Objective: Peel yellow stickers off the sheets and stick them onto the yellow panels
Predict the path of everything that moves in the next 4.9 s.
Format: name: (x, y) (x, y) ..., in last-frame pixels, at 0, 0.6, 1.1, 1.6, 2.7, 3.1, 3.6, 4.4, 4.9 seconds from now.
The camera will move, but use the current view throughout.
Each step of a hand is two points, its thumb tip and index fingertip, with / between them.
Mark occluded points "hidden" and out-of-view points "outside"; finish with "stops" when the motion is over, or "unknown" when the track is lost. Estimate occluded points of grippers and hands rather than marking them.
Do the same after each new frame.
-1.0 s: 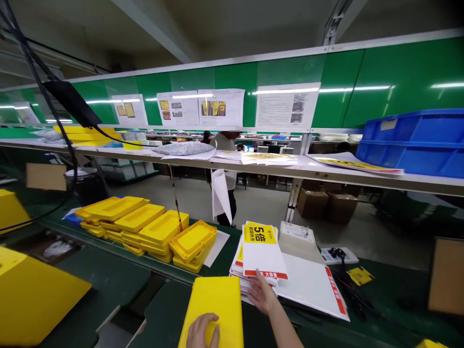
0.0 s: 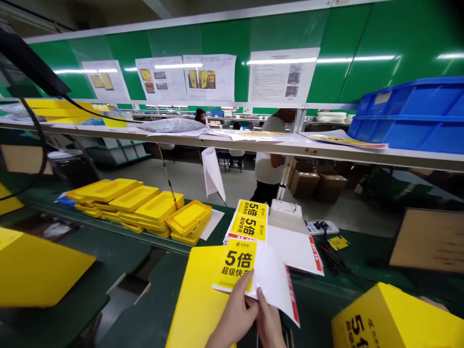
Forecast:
yellow printed sticker: (236, 264) (252, 264) (165, 252) hidden (206, 300) (207, 297) stops
white backing sheet with red strip: (267, 276) (290, 268) (312, 253) (292, 249) stops
left hand: (253, 297)/(252, 273) (243, 291)/(249, 282) (138, 271)/(138, 269) unknown
right hand: (259, 290)/(262, 277) (253, 288)/(254, 285) (312, 260)/(319, 268) (273, 258)/(273, 259) (219, 304)/(226, 290) (218, 303)/(223, 295) (218, 301)/(221, 297) (219, 299)/(221, 297) (219, 277)/(224, 256)

